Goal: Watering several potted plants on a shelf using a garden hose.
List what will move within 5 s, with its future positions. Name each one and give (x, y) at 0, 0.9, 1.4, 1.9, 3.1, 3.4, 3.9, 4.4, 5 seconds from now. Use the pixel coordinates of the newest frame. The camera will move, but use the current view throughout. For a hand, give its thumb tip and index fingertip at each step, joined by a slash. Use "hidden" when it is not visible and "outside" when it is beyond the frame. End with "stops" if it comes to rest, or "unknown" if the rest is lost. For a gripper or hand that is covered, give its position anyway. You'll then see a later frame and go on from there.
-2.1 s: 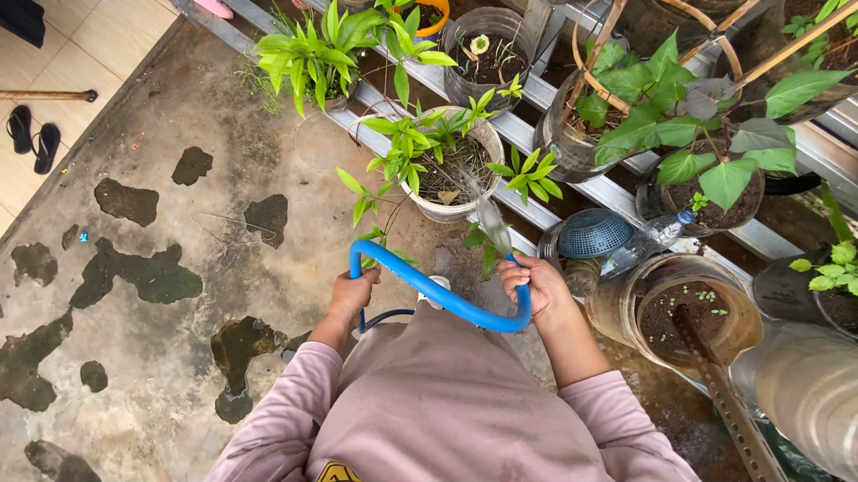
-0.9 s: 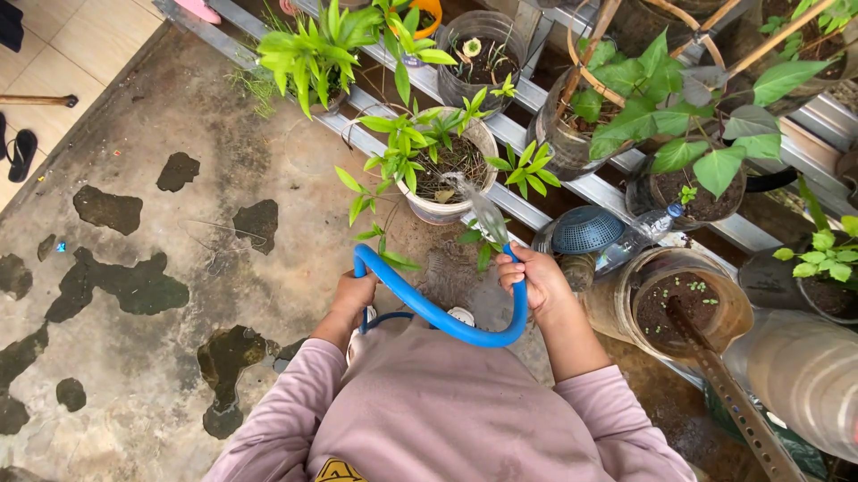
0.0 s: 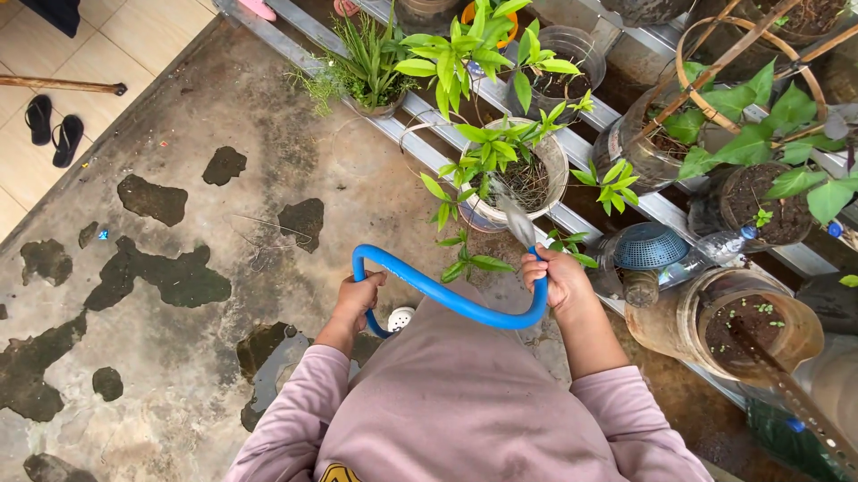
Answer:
blue garden hose: (436, 292) (434, 290) (452, 288) (451, 290) (453, 269) (454, 268) (459, 316) (457, 310) (461, 299)
left hand: (384, 273)/(381, 281) (378, 274)/(376, 281) (391, 275)/(388, 282) (393, 276)/(390, 283) (395, 271)/(391, 277) (396, 267)/(391, 274) (400, 242)/(390, 246) (395, 248)/(386, 256) (388, 265)/(388, 265)
right hand: (536, 243)/(532, 254) (545, 231)/(541, 243) (570, 223)/(567, 230) (557, 232)/(553, 245) (558, 246)/(555, 255) (560, 246)/(557, 254) (559, 234)/(556, 246) (558, 234)/(553, 246) (571, 234)/(564, 244)

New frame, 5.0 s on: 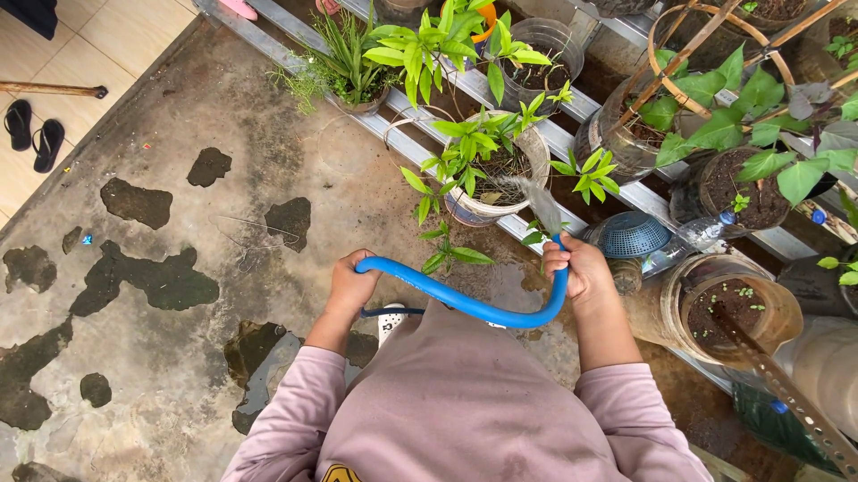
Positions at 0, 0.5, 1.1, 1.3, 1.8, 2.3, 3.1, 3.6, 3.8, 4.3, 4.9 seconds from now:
right hand: (562, 231)/(555, 241) (576, 229)/(570, 237) (573, 240)/(566, 249) (572, 242)/(566, 252) (569, 241)/(561, 252) (557, 246)/(553, 256) (538, 244)/(534, 255) (551, 226)/(547, 240) (553, 223)/(548, 234) (537, 240)/(533, 253) (546, 259)/(542, 269)

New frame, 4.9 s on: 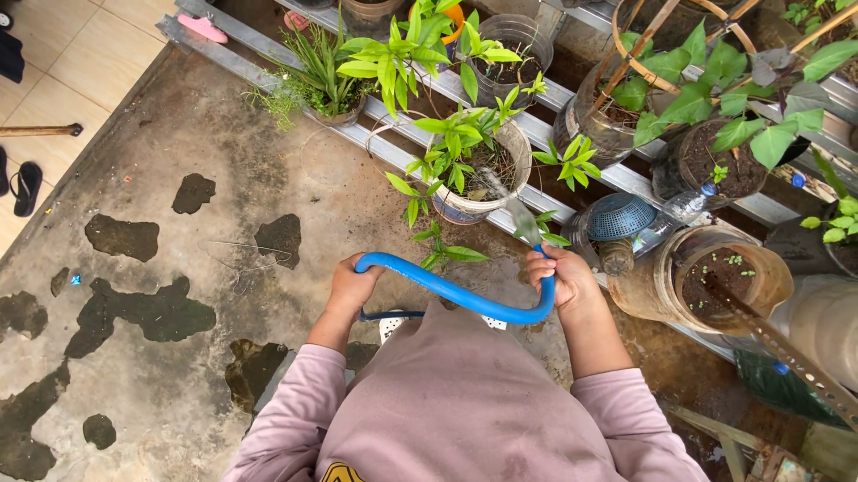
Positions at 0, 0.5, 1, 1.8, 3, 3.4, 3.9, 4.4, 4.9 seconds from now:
blue garden hose: (450, 292) (460, 287) (472, 289) (462, 288) (438, 295) (425, 318) (423, 340) (427, 325) (455, 284)
left hand: (381, 266)/(381, 267) (393, 261)/(392, 263) (396, 266)/(396, 265) (385, 276)/(385, 273) (363, 271)/(361, 275) (343, 284)/(341, 285) (335, 325)/(337, 308) (322, 287)/(326, 282) (353, 266)/(351, 268)
right hand: (542, 241)/(539, 252) (553, 248)/(549, 258) (573, 216)/(571, 228) (544, 203)/(543, 214) (540, 245)/(535, 257) (541, 248)/(535, 255) (558, 242)/(552, 255) (535, 250)/(531, 255) (541, 228)/(538, 240)

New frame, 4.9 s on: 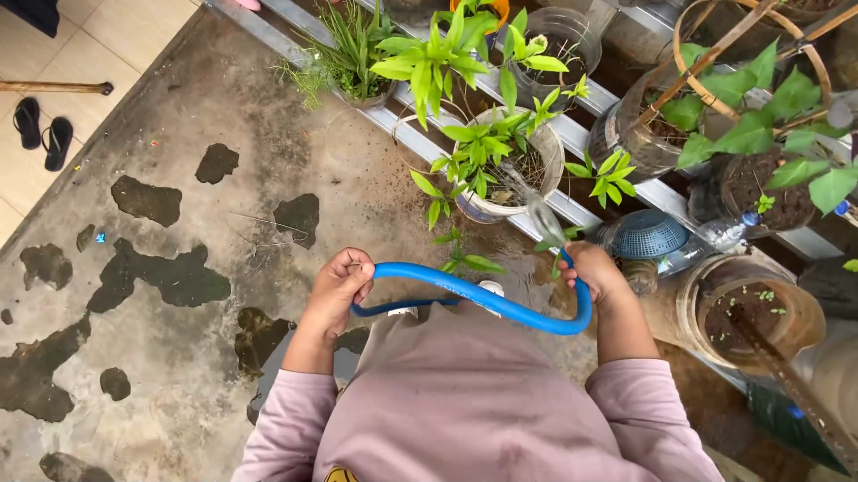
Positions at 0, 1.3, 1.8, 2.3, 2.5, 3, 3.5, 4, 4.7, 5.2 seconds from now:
blue garden hose: (472, 292) (504, 274) (506, 271) (505, 273) (505, 273) (505, 276) (502, 277) (507, 276) stops
left hand: (371, 265)/(369, 267) (388, 271)/(385, 275) (387, 273)/(385, 278) (384, 275)/(381, 279) (382, 276)/(379, 280) (381, 277)/(378, 281) (380, 275)/(377, 279) (386, 271)/(383, 276) stops
right hand: (566, 242)/(561, 253) (621, 168)/(621, 172) (631, 164)/(631, 171) (634, 161)/(634, 168) (634, 158)/(635, 165) (635, 156)/(635, 164) (628, 161)/(628, 167) (629, 169)/(631, 173) (650, 173)/(650, 179) (648, 170)/(647, 178)

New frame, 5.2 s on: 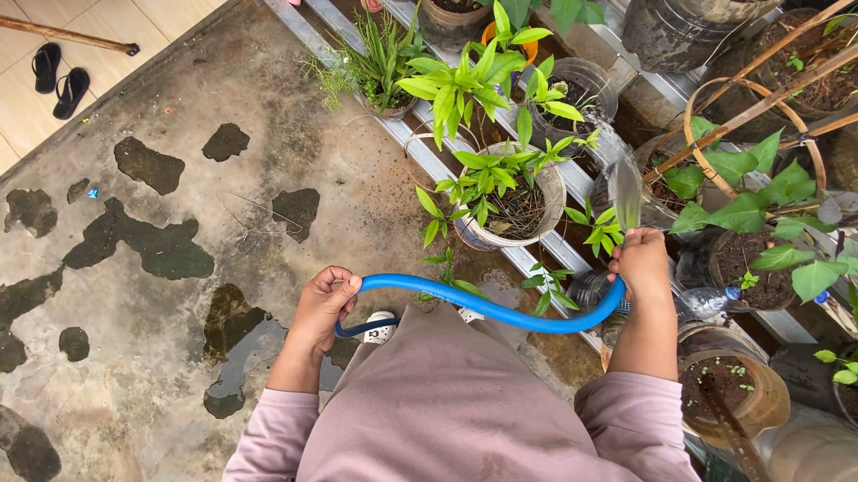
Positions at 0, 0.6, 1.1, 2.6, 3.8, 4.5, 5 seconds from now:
blue garden hose: (477, 304) (462, 300) (437, 298) (427, 312) (468, 246) (398, 195) (389, 184)
left hand: (357, 279)/(354, 282) (342, 274)/(339, 275) (319, 269)/(318, 272) (327, 251)/(327, 256) (351, 237)/(350, 246) (301, 187)/(303, 197) (288, 165)/(288, 171)
right hand: (629, 227)/(628, 235) (625, 224)/(625, 229) (599, 235)/(595, 242) (631, 245)/(635, 252) (679, 140)/(681, 150) (621, 110)/(625, 120) (628, 110)/(630, 119)

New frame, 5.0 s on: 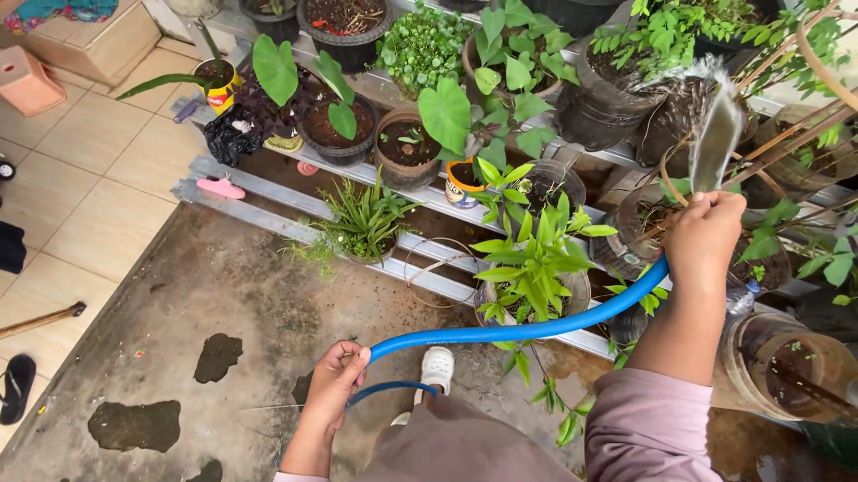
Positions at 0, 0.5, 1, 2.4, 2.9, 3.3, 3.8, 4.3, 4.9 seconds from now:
blue garden hose: (496, 333) (493, 275) (477, 243) (451, 204) (484, 199) (509, 191) stops
left hand: (366, 351)/(364, 356) (359, 287)/(361, 295) (365, 238)/(364, 249) (357, 192)/(354, 205) (383, 186)/(380, 199) (400, 189)/(395, 202) stops
right hand: (700, 193)/(705, 199) (690, 161)/(693, 170) (671, 167)/(673, 174) (641, 117)/(646, 126) (696, 111)/(700, 120) (740, 82)/(745, 92) (733, 81)/(737, 92) (729, 85)/(732, 95) (739, 83)/(741, 93)

